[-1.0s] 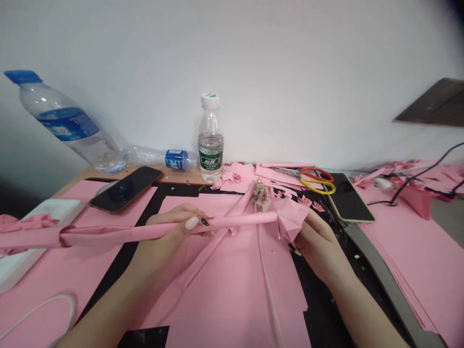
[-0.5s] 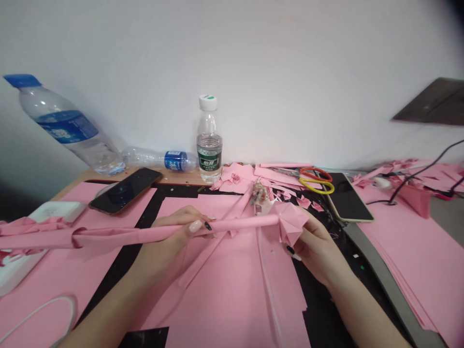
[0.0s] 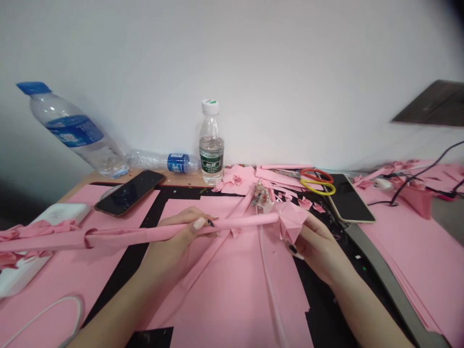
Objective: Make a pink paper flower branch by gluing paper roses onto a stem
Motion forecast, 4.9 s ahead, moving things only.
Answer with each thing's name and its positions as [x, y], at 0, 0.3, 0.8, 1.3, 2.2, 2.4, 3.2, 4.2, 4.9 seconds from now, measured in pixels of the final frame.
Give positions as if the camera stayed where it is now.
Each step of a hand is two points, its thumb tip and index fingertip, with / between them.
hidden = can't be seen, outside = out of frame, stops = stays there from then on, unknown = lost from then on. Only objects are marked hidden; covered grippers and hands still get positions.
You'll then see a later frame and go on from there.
long pink paper flower branch: [134, 235] [124, 233] [133, 217] [171, 189] [170, 187] [169, 185] [165, 49] [204, 160] [210, 167]
small green-label water bottle: [211, 146] [211, 146] [211, 150] [205, 150] [153, 152] stops
pointed pink paper stem with rose: [223, 236] [223, 236] [223, 236] [223, 236] [223, 236] [223, 236] [223, 236] [223, 236] [228, 219]
left hand: [204, 216]/[209, 223] [193, 205]/[201, 211] [199, 202]/[197, 205] [229, 190]/[228, 184] [232, 184]/[234, 180] [239, 192]/[233, 181] [240, 187]/[238, 163] [218, 233]/[219, 230] [222, 239]/[223, 230]
right hand: [288, 219]/[283, 207] [317, 184]/[315, 175] [203, 117]/[202, 105] [196, 119]/[193, 109] [150, 132]/[161, 115] [207, 188]/[210, 189] [223, 77]/[213, 88] [223, 159]/[213, 155] [286, 208]/[279, 198]

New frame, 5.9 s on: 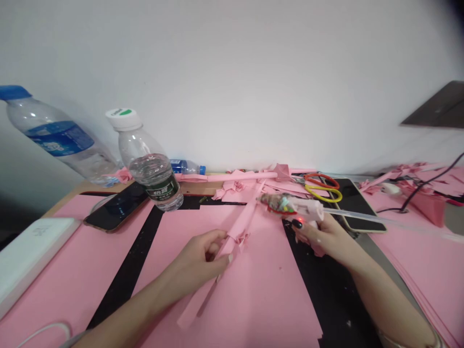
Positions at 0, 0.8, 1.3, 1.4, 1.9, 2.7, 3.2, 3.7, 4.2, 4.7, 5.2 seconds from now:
pointed pink paper stem with rose: [236, 235] [236, 247] [236, 250] [236, 250] [222, 221] [209, 208] [219, 216] [219, 215] [220, 216] [226, 225] [226, 240]
hot glue gun: [293, 207] [277, 239] [279, 249] [279, 250] [314, 204] [262, 236] stops
pink paper rose: [239, 187] [239, 187] [239, 187] [239, 187] [239, 187] [239, 187] [239, 187] [242, 185] [242, 184] [231, 219] [230, 235]
left hand: [235, 256]/[230, 251] [230, 267]/[223, 271] [227, 270]/[230, 270] [227, 270]/[228, 271] [223, 240]/[222, 235] [217, 226]/[215, 222] [223, 237]/[224, 224] [224, 236]/[224, 225] [224, 236]/[225, 225] [227, 243]/[225, 240] [231, 254]/[221, 254]
right hand: [291, 222]/[296, 230] [280, 251]/[283, 253] [280, 259]/[297, 262] [280, 259]/[299, 264] [307, 219]/[304, 216] [262, 191]/[254, 192] [254, 185]/[247, 189] [246, 184]/[239, 186] [251, 184]/[246, 188] [251, 201]/[241, 213] [246, 218]/[247, 237]

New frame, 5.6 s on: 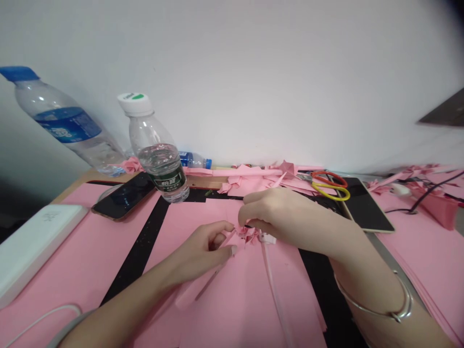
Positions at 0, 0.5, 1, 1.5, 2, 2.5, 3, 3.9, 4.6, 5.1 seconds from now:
pointed pink paper stem with rose: [236, 234] [237, 232] [237, 237] [235, 239] [236, 238] [235, 237] [235, 237] [232, 236] [234, 220] [232, 210]
hot glue gun: [269, 237] [269, 237] [269, 237] [269, 237] [269, 237] [269, 237] [269, 237] [269, 237] [269, 237] [271, 226]
pink paper rose: [245, 231] [246, 226] [248, 232] [245, 235] [246, 235] [244, 234] [244, 236] [242, 234] [240, 218] [235, 215]
left hand: [238, 248]/[229, 248] [238, 243]/[229, 245] [241, 245]/[234, 251] [236, 249]/[233, 253] [236, 247]/[232, 251] [236, 247]/[232, 250] [237, 246]/[221, 250] [232, 247]/[228, 247] [230, 236]/[229, 236] [228, 231]/[232, 218]
right hand: [258, 216]/[260, 234] [256, 211]/[250, 224] [259, 216]/[253, 228] [254, 217]/[253, 232] [254, 214]/[251, 233] [253, 215]/[256, 233] [257, 218]/[251, 234] [250, 218]/[249, 233] [262, 204]/[255, 212] [290, 234]/[286, 226]

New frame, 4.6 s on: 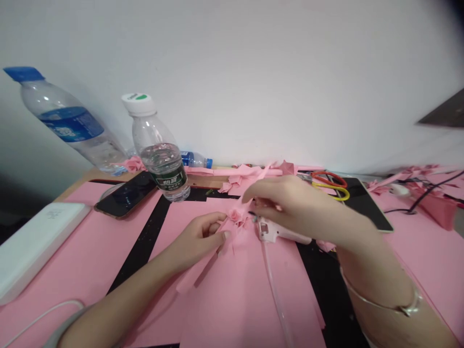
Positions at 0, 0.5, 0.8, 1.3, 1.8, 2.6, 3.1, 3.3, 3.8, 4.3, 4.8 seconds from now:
pointed pink paper stem with rose: [234, 218] [232, 209] [234, 208] [240, 216] [244, 224] [244, 223] [240, 218] [229, 205] [221, 200] [240, 211] [240, 213]
hot glue gun: [270, 230] [271, 225] [272, 222] [299, 209] [302, 228] [294, 227] [286, 228] [286, 225] [266, 235] stops
pink paper rose: [241, 217] [235, 213] [238, 212] [243, 221] [249, 230] [249, 230] [244, 224] [233, 208] [223, 204] [242, 219] [241, 220]
pink paper rose: hidden [299, 200] [299, 200] [299, 200] [299, 200] [299, 200] [299, 200] [299, 200] [298, 200] [297, 199] [314, 188]
pink paper scrap: hidden hidden hidden hidden hidden hidden hidden hidden hidden [281, 188] [293, 196]
left hand: [231, 234]/[229, 234] [228, 230]/[232, 217] [227, 228]/[231, 212] [227, 234]/[239, 226] [229, 244]/[245, 234] [233, 248]/[237, 255] [230, 241]/[230, 250] [223, 226]/[219, 237] [221, 221]/[212, 237] [228, 237]/[224, 245] [230, 236]/[229, 245]
right hand: [262, 203]/[255, 211] [290, 233]/[286, 225] [288, 234]/[276, 217] [293, 225]/[292, 226] [292, 245]/[293, 247] [286, 241]/[292, 245] [285, 235]/[292, 239] [290, 234]/[284, 227] [282, 224]/[274, 209] [293, 196]/[287, 198] [323, 192]/[317, 189]

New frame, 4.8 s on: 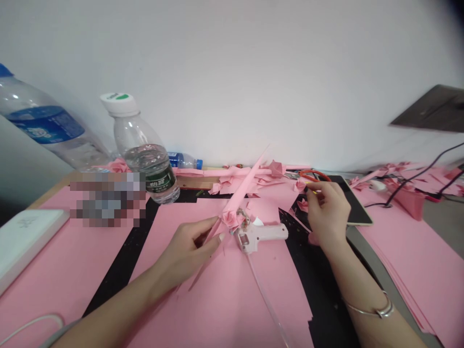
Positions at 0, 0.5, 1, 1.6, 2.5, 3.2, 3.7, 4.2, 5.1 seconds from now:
pointed pink paper stem with rose: [230, 213] [224, 208] [208, 199] [191, 192] [196, 194] [201, 199] [198, 198] [204, 199] [222, 213]
pink paper rose: [231, 219] [224, 213] [207, 206] [191, 200] [194, 203] [196, 218] [193, 221] [201, 208] [221, 217]
pink paper rose: [301, 186] [305, 188] [263, 210] [258, 218] [280, 208] [273, 219] [277, 232] [300, 172] [234, 190]
pink paper scrap: [281, 194] [282, 177] [245, 202] [237, 208] [233, 210] [236, 226] [238, 232] [268, 163] hidden
left hand: [220, 236]/[219, 245] [219, 231]/[214, 240] [223, 219]/[216, 211] [218, 213]/[208, 206] [222, 222]/[210, 206] [232, 237]/[219, 224] [231, 238]/[218, 231] [223, 219]/[218, 223] [225, 226]/[217, 238]
right hand: [309, 189]/[304, 187] [306, 188]/[308, 188] [277, 216]/[266, 216] [274, 223]/[260, 223] [282, 208]/[280, 207] [278, 218]/[276, 219] [277, 229]/[277, 230] [301, 174]/[308, 174] [252, 187]/[243, 194]

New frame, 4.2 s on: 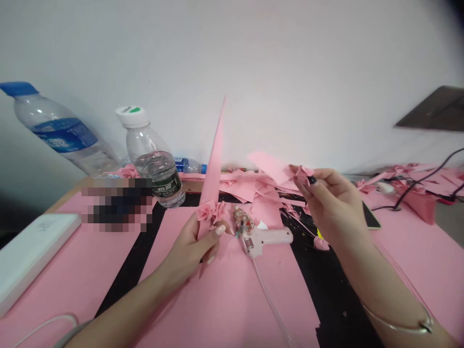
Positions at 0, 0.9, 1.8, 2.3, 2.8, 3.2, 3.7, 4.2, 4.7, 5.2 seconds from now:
pointed pink paper stem with rose: [209, 203] [227, 217] [229, 229] [230, 227] [228, 226] [228, 222] [226, 224] [221, 202] [217, 200] [233, 208]
hot glue gun: [257, 238] [257, 238] [257, 238] [257, 238] [257, 238] [257, 238] [257, 238] [257, 238] [269, 217] [281, 224]
pink paper rose: [207, 212] [226, 221] [231, 232] [231, 231] [230, 229] [229, 226] [227, 228] [217, 212] [213, 208] [228, 219]
pink paper rose: [303, 176] [238, 195] [232, 221] [232, 220] [230, 218] [231, 212] [227, 215] [216, 200] [213, 198] [227, 207]
left hand: [228, 223]/[222, 227] [229, 230]/[222, 242] [236, 239]/[229, 248] [233, 237]/[225, 246] [233, 235]/[234, 222] [231, 232]/[229, 232] [229, 233]/[233, 225] [224, 221]/[219, 219] [220, 216]/[216, 217] [227, 229]/[222, 234]
right hand: [304, 178]/[311, 178] [256, 191]/[246, 198] [240, 212]/[239, 220] [244, 215]/[241, 226] [248, 218]/[239, 228] [240, 204]/[237, 210] [234, 214]/[233, 219] [270, 218]/[262, 210] [272, 230]/[268, 223] [271, 234]/[270, 234]

